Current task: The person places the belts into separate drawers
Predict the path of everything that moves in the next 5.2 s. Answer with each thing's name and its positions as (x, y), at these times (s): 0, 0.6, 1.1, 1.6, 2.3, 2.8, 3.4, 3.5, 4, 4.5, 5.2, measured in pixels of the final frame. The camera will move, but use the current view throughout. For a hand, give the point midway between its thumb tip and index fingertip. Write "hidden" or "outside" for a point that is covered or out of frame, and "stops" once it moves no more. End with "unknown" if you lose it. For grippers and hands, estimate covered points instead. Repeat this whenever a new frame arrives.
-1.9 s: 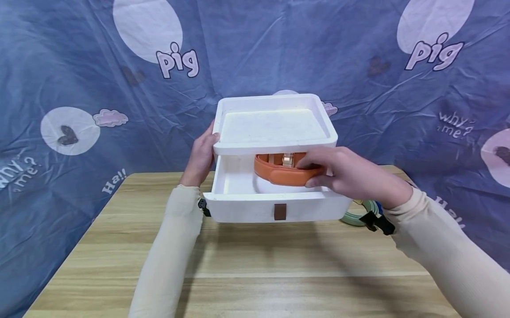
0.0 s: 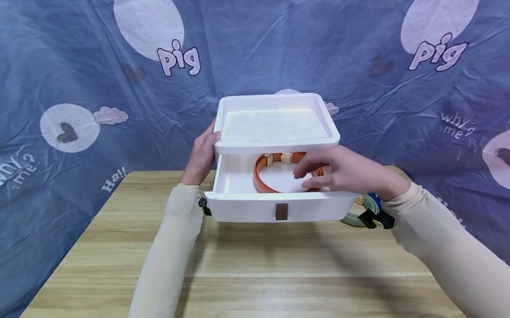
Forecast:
right hand: (305, 185) (321, 192) (317, 215) (299, 233) (292, 229) (292, 226) (292, 232) (292, 232) (284, 225) (280, 221) (279, 217)

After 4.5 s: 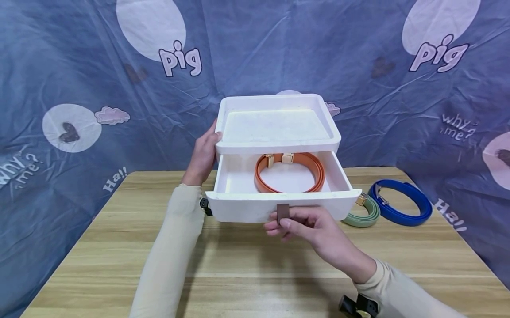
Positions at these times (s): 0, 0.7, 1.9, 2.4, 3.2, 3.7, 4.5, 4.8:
white drawer with brown pull tab: (282, 201) (282, 198) (281, 196) (281, 194) (282, 191) (282, 188) stops
right hand: (281, 222) (280, 218) (278, 213) (278, 211) (279, 207) (278, 204) (278, 200) (278, 199)

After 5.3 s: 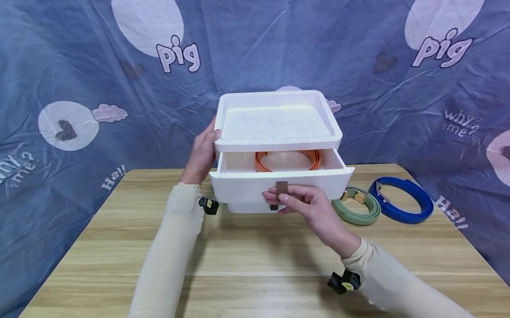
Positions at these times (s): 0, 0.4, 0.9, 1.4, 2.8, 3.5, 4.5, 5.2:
white drawer with brown pull tab: (281, 180) (281, 179) (281, 177) (280, 177) (279, 173) (279, 171) (278, 168) (277, 166)
right hand: (279, 194) (278, 192) (278, 190) (278, 189) (277, 182) (276, 180) (275, 176) (274, 173)

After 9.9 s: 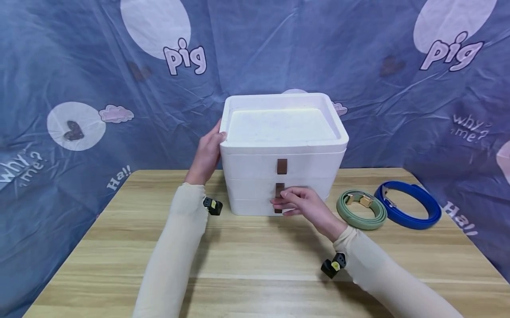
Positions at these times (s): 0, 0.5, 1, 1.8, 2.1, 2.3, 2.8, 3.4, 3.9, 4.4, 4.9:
right hand: (284, 198) (282, 198) (283, 200) (283, 203) (282, 204) (283, 206) (284, 209) (285, 212) (285, 213) stops

